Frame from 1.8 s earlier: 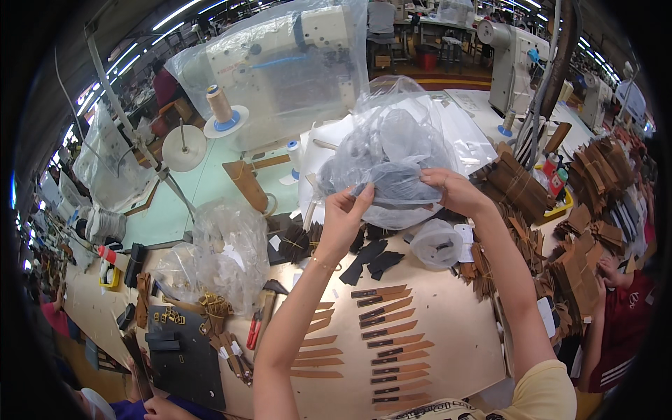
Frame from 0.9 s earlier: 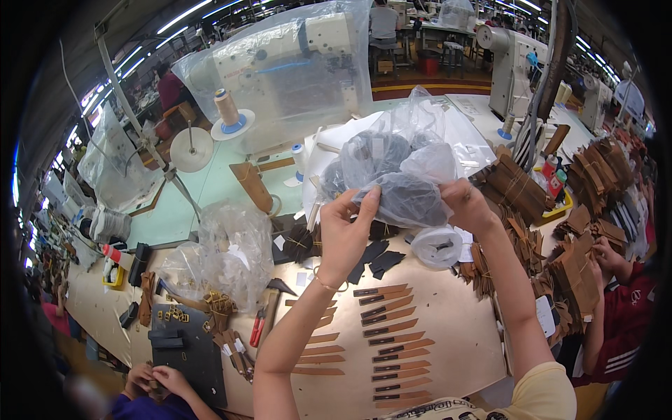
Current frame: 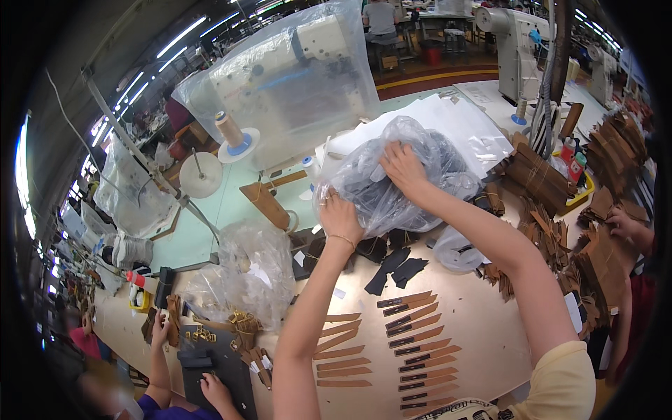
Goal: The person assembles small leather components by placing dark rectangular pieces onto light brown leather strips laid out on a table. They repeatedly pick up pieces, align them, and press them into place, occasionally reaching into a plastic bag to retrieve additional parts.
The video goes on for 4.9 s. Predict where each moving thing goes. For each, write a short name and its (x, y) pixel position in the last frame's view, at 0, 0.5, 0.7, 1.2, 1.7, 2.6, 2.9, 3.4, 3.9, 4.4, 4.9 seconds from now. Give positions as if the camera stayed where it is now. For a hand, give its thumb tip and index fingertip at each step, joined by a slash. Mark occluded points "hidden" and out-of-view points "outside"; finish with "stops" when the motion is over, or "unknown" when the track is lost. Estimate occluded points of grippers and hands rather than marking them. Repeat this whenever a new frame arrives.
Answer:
knotted small bag of dark pieces: hidden hidden hidden hidden hidden (416, 164) (431, 160) (424, 156) (401, 147) (434, 175) (401, 157)
labelled small bag of dark pieces: hidden hidden hidden hidden (403, 157) (353, 186) (362, 181) (359, 177) (355, 175) (345, 182) (345, 182)
left hand: (359, 224)/(338, 189) (362, 202)/(347, 173) (340, 212)/(331, 189) (340, 200)/(329, 181) (374, 199)/(361, 165) (351, 195)/(329, 180) (358, 189)/(341, 173) (363, 195)/(342, 167) (363, 196)/(340, 166) (391, 190)/(394, 158) (383, 178)/(370, 160)
right hand: (390, 165)/(385, 152) (385, 211)/(388, 205) (371, 208)/(362, 176) (384, 180)/(380, 161) (420, 141)/(408, 150) (425, 156)/(423, 145) (449, 167)/(452, 145) (435, 155)/(436, 143) (409, 135)/(404, 136) (422, 178)/(409, 166) (397, 152)/(379, 148)

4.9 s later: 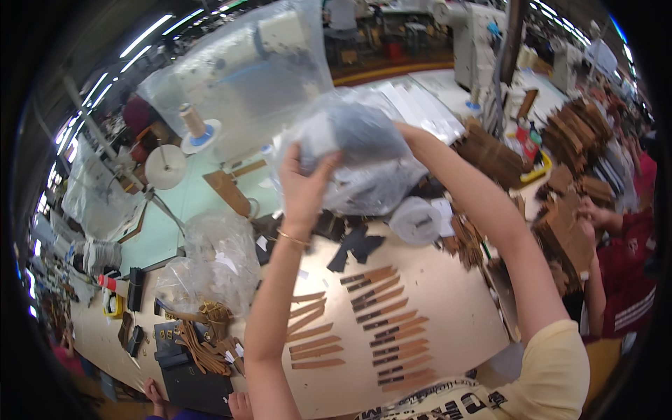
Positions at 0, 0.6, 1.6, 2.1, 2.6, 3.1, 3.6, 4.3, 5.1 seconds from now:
knotted small bag of dark pieces: (352, 134) (334, 157) (465, 281) (463, 280) (466, 285) stops
left hand: (335, 154)/(323, 140) (329, 179)/(308, 168) (354, 282)/(353, 272) (405, 255)/(408, 233) (405, 266)/(405, 248) (405, 257)/(401, 247) (402, 252)/(407, 257) (392, 228)/(386, 214) (356, 275)/(349, 259)
right hand: (349, 132)/(333, 131) (359, 156)/(361, 151) (466, 310)/(469, 288) (459, 276)/(471, 263) (413, 230)/(417, 229) (432, 243)/(424, 235) (426, 256)/(414, 248) (399, 235)/(401, 233) (472, 256)/(473, 237)

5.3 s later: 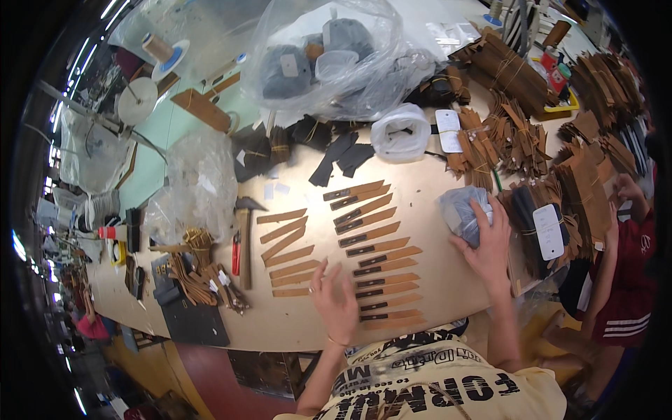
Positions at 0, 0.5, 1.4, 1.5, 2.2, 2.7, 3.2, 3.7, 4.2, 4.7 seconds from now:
knotted small bag of dark pieces: (464, 214) (431, 182) (438, 180) stops
left hand: (348, 280)/(340, 267) (336, 277)/(325, 264) (349, 267)/(343, 254) (352, 268)/(347, 255) (356, 272)/(353, 258) (298, 231)/(289, 215) (363, 194)/(359, 178) (396, 159)/(394, 144) (397, 166)/(393, 153) (379, 171)/(376, 149)
right hand: (461, 235)/(473, 204) (430, 222)/(435, 178) (483, 167)/(485, 153) (478, 169)/(480, 157) (444, 213)/(447, 201) (444, 137)/(449, 106) (419, 126)/(418, 109) (415, 139)/(412, 134) (412, 136)/(412, 131) (424, 131)/(422, 127)

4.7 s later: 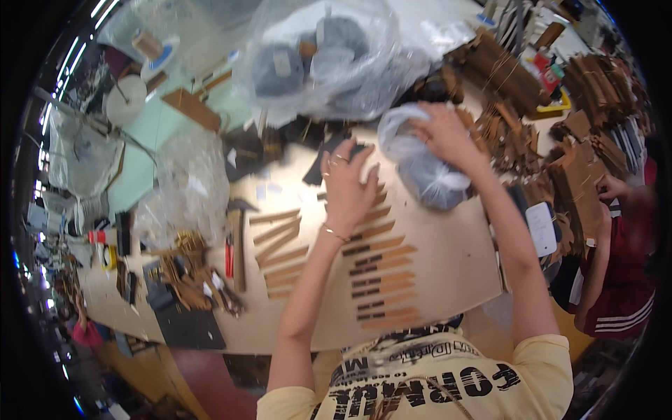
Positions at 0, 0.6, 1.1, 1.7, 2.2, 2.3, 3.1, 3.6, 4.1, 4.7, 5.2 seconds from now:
small white bag with rolled rim: (404, 131) (413, 127) (415, 126) (418, 116) (421, 120) stops
dark rectangular slotted piece: hidden hidden hidden hidden hidden hidden (435, 248) (439, 239) (438, 252) (430, 253) (412, 248)
left hand: (373, 171)/(370, 149) (340, 275)/(339, 265) (349, 265)/(348, 254) (358, 265)/(360, 255) (364, 257)/(366, 245) (359, 258)/(361, 246) (427, 253)/(430, 244) (427, 264)/(432, 249) (425, 272)/(434, 256) (423, 267)/(425, 256) (396, 254)/(399, 252)
right hand: (417, 130)/(415, 125) (415, 136)/(422, 132) (417, 136)/(419, 120) (426, 116)/(422, 106) (421, 128)/(425, 122) (420, 128)/(423, 122) (447, 252)/(445, 250) (439, 264)/(440, 256) (442, 271)/(442, 264) (435, 272)/(435, 266) (456, 264)/(456, 263)

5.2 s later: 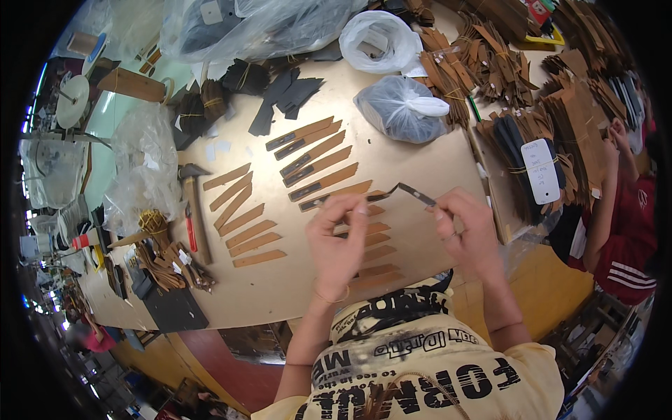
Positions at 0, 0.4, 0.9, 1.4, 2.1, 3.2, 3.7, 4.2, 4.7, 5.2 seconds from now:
dark rectangular slotted piece: (380, 195) (367, 234) (359, 304) (353, 277) (363, 290) (356, 279) (349, 280) (356, 277) stops
dark rectangular slotted piece: (417, 194) (442, 175) stops
left hand: (361, 204)/(365, 201) (355, 243)/(361, 236) (353, 316)/(343, 290) (341, 282)/(339, 280) (353, 293)/(351, 292) (347, 284)/(344, 284) (337, 292)/(332, 280) (343, 302)/(345, 278) stops
right hand: (438, 213)/(438, 211) (437, 205)/(433, 202) (372, 299)/(366, 286) (371, 283)/(365, 264) (367, 291)/(364, 275) (365, 279)/(369, 267) (364, 279)/(364, 271) (365, 286)/(364, 270) (367, 281)/(368, 265) (398, 279)/(368, 274)

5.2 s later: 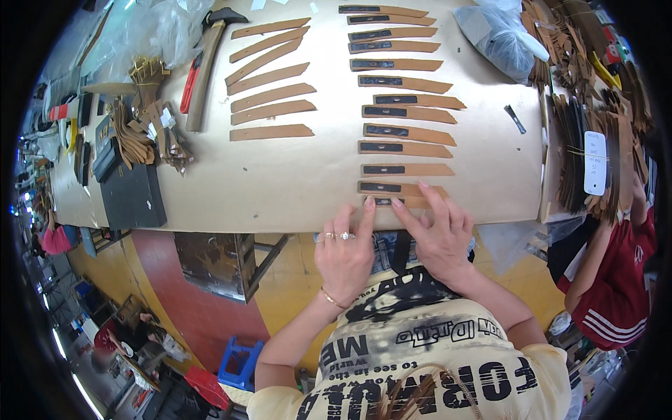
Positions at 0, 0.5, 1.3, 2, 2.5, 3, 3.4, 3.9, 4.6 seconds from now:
dark rectangular slotted piece: (514, 119) (514, 119) (491, 122) (384, 131) (255, 153) (251, 137) (251, 137) (253, 137) (265, 142)
left hand: (352, 229)/(371, 200) (353, 232)/(353, 207) (422, 169)/(433, 147) (369, 166)/(363, 153) (255, 161)/(254, 166) (252, 145)/(250, 155) (255, 148)/(251, 155) (255, 149)/(250, 155) (254, 180)/(255, 145)
right hand: (430, 219)/(401, 201) (487, 166)/(502, 152) (493, 134)/(501, 125) (400, 139)/(393, 134) (277, 155)/(273, 134) (272, 142)/(281, 116) (274, 142)/(285, 117) (274, 141)/(286, 117) (293, 148)/(293, 120)

